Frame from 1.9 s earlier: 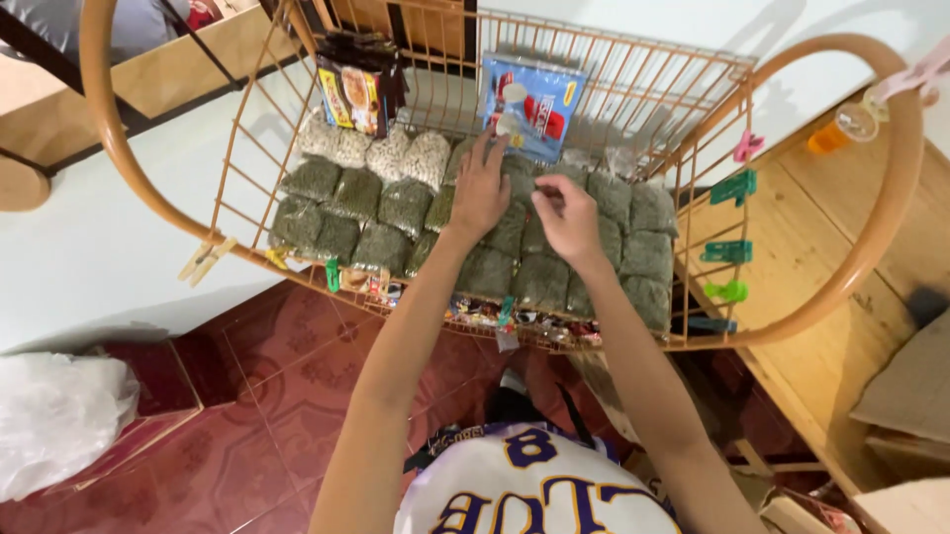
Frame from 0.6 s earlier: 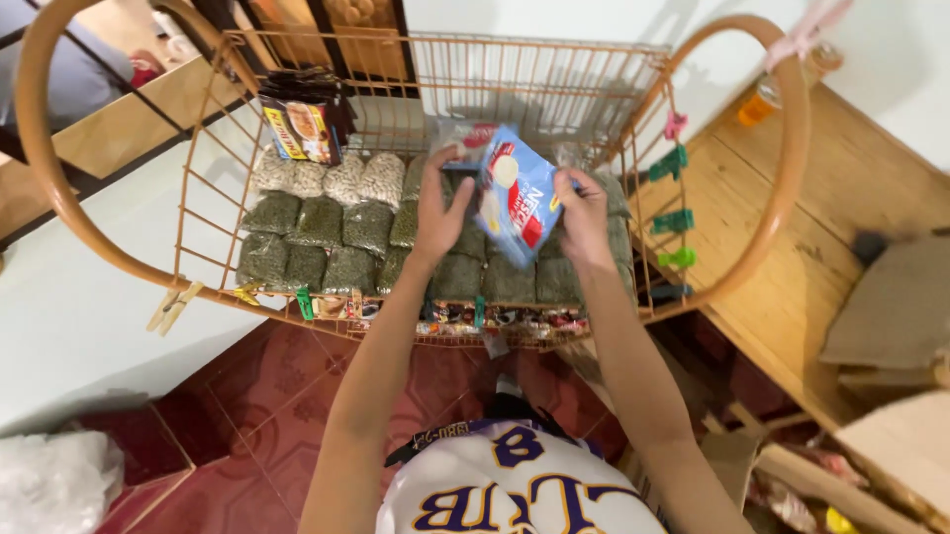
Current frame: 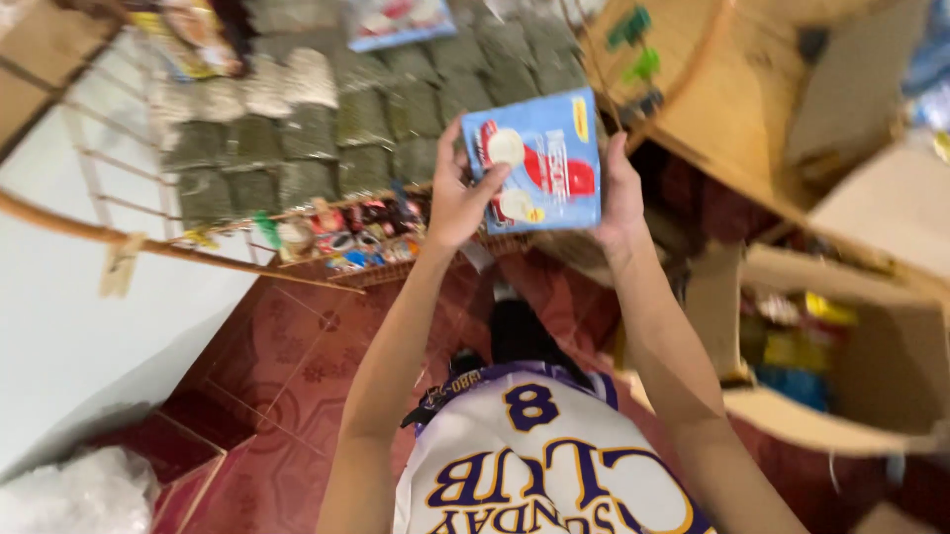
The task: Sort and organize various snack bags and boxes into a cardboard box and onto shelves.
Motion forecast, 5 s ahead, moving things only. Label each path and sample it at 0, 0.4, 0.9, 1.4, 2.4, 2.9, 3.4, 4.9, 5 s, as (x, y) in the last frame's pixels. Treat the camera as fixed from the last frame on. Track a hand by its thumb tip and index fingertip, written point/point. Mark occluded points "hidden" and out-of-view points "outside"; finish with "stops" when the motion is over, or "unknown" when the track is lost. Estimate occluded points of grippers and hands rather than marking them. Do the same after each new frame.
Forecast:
blue Nescafe Creamy White sachet pack: (534, 163) (654, 231) (838, 317) (866, 345) (733, 363) (681, 394) (687, 374) hidden hidden
left hand: (507, 170)/(469, 119) (630, 244)/(610, 214) (808, 296)/(807, 300) (865, 345)/(858, 324) (733, 363)/(730, 349) (667, 373)/(659, 359) (672, 367)/(665, 364) (817, 287)/(822, 276) (787, 272)/(793, 256)
right hand: (622, 134)/(558, 131) (735, 281)/(686, 246) (859, 348)/(874, 317) (912, 355)/(879, 341) (736, 372)/(723, 358) (694, 410)/(681, 372) (715, 385)/(704, 379) (805, 285)/(799, 273) (782, 270)/(773, 258)

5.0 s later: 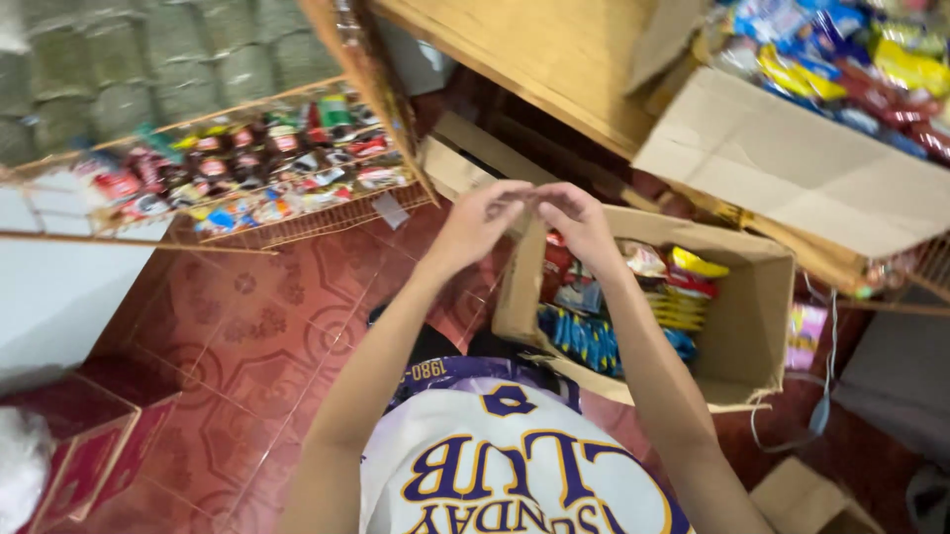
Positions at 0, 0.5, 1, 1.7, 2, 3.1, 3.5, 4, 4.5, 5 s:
silver and blue Nescafe sugar-free sachet strip: hidden hidden hidden outside outside outside outside outside outside (175, 18)
left hand: (519, 206)/(527, 189) (267, 137)/(258, 112) (107, 54)/(84, 28) outside outside (137, 39)/(111, 16) outside outside outside (91, 27)/(172, 1)
right hand: (541, 207)/(536, 195) (327, 166)/(318, 155) (179, 54)/(172, 45) outside outside outside outside (240, 47)/(229, 21) (224, 43)/(218, 14) outside

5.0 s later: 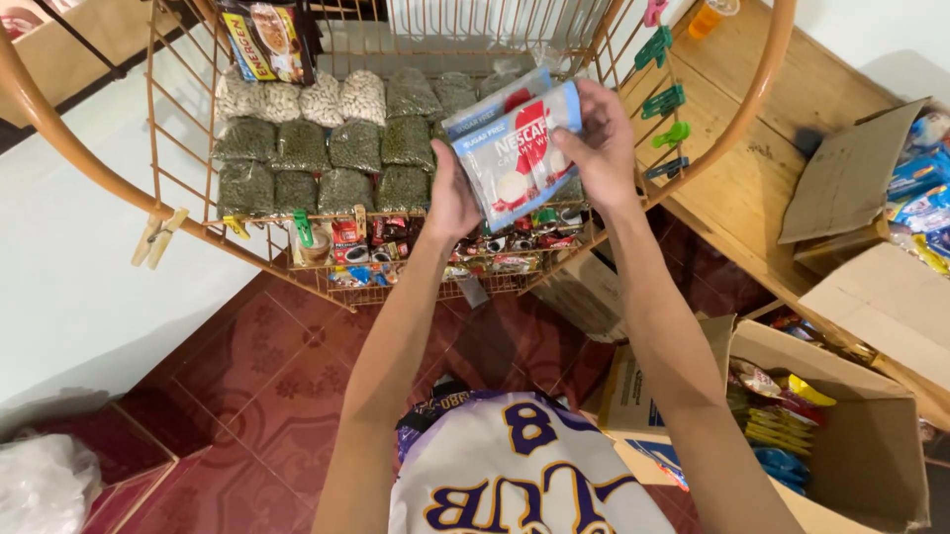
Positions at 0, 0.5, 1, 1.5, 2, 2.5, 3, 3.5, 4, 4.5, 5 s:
silver and blue Nescafe sugar-free sachet strip: (517, 151) (535, 169) (632, 255) (745, 367) (789, 409) (689, 394) (688, 399) (692, 396) (681, 401) (690, 396) (690, 396)
left hand: (445, 142)/(497, 132) (504, 170)/(511, 166) (611, 247)/(611, 234) (725, 355)/(727, 338) (782, 397)/(768, 368) (670, 388)/(657, 373) (666, 389)/(632, 360) (673, 392)/(675, 386) (655, 405)/(660, 397) (780, 365)/(788, 353) (720, 306)/(726, 289)
right hand: (553, 133)/(574, 85) (576, 165)/(598, 124) (660, 271)/(659, 247) (773, 393)/(767, 356) (831, 428)/(821, 400) (722, 407)/(725, 398) (732, 399)/(735, 392) (723, 416)/(720, 391) (712, 421)/(706, 397) (763, 386)/(759, 363) (759, 312)/(756, 301)

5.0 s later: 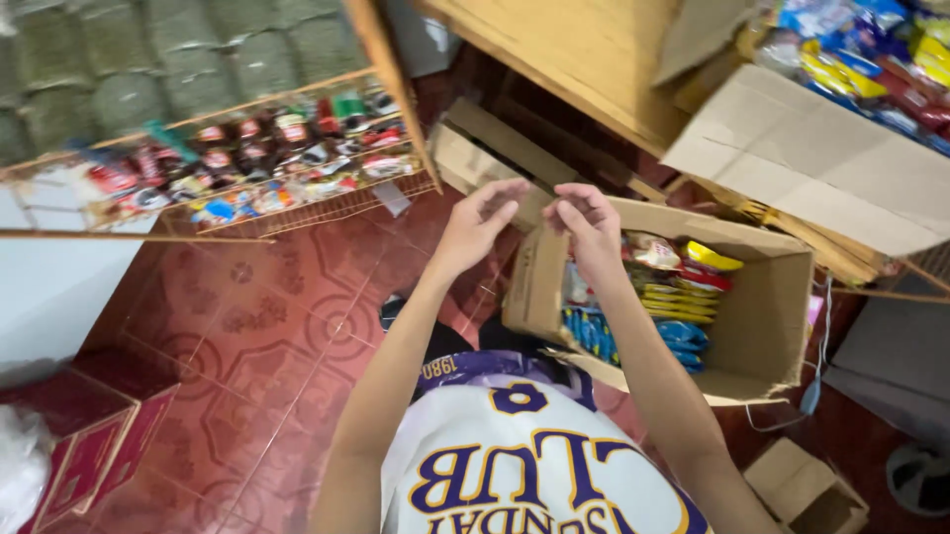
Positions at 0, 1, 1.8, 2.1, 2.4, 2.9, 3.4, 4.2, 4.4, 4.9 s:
brown Energen sachet strip: outside outside outside outside outside outside outside outside (204, 4) (248, 51)
left hand: (515, 207)/(523, 184) outside outside outside outside outside outside (277, 131)/(215, 49) (303, 178)/(233, 116) (287, 169)/(275, 122)
right hand: (564, 204)/(560, 190) (69, 80)/(54, 62) outside outside outside outside outside (351, 22)/(360, 52) (347, 43)/(347, 61) (315, 162)/(330, 119)

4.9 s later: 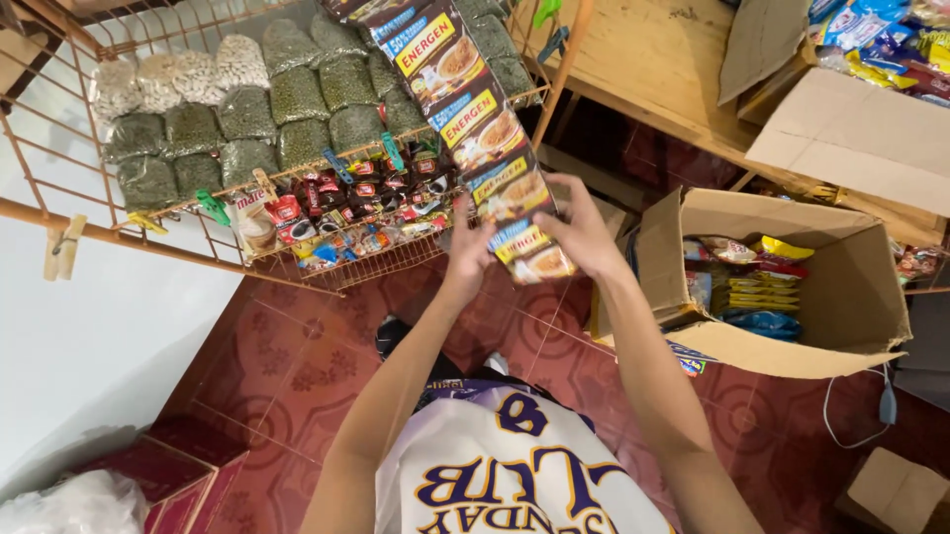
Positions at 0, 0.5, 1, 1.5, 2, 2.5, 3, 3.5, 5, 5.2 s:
brown Energen sachet strip: (475, 131) (479, 153) (481, 164) (494, 180) (480, 172) (447, 117) (443, 156) (438, 154) (439, 180) (486, 199)
left hand: (499, 226)/(469, 190) (483, 207)/(481, 195) (462, 211)/(494, 203) (523, 256)/(512, 228) (500, 243)/(477, 210) (451, 163)/(392, 126) (433, 233)/(424, 214) (435, 189)/(401, 183) (439, 202)/(408, 157) (397, 211)/(413, 201)
right hand: (533, 217)/(542, 180) (553, 287)/(553, 250) (590, 249)/(564, 221) (569, 249)/(573, 233) (526, 222)/(525, 196) (495, 171)/(504, 142) (497, 168)/(467, 175) (489, 189)/(469, 181) (468, 243)/(482, 190) (541, 228)/(538, 193)

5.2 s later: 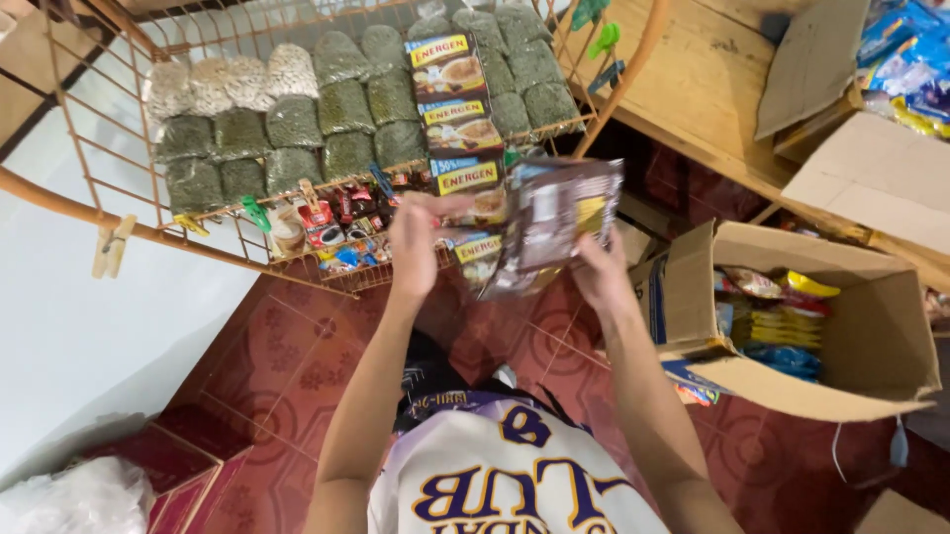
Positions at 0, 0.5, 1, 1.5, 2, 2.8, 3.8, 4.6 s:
brown Energen sachet strip: (520, 208) (518, 248) (502, 244) (514, 245) (555, 189) (484, 246) (482, 244) (502, 231)
left hand: (434, 215)/(447, 206) (451, 264)/(514, 254) (526, 289)/(499, 256) (495, 270)/(490, 259) (518, 232)/(523, 154) (419, 270)/(454, 244) (427, 237)/(454, 230) (437, 233)/(476, 225)
right hand: (576, 241)/(571, 205) (583, 292)/(562, 264) (542, 302)/(557, 261) (545, 313)/(554, 252) (578, 228)/(603, 155) (559, 169)/(515, 175) (576, 241)/(587, 218) (581, 257)/(598, 252)

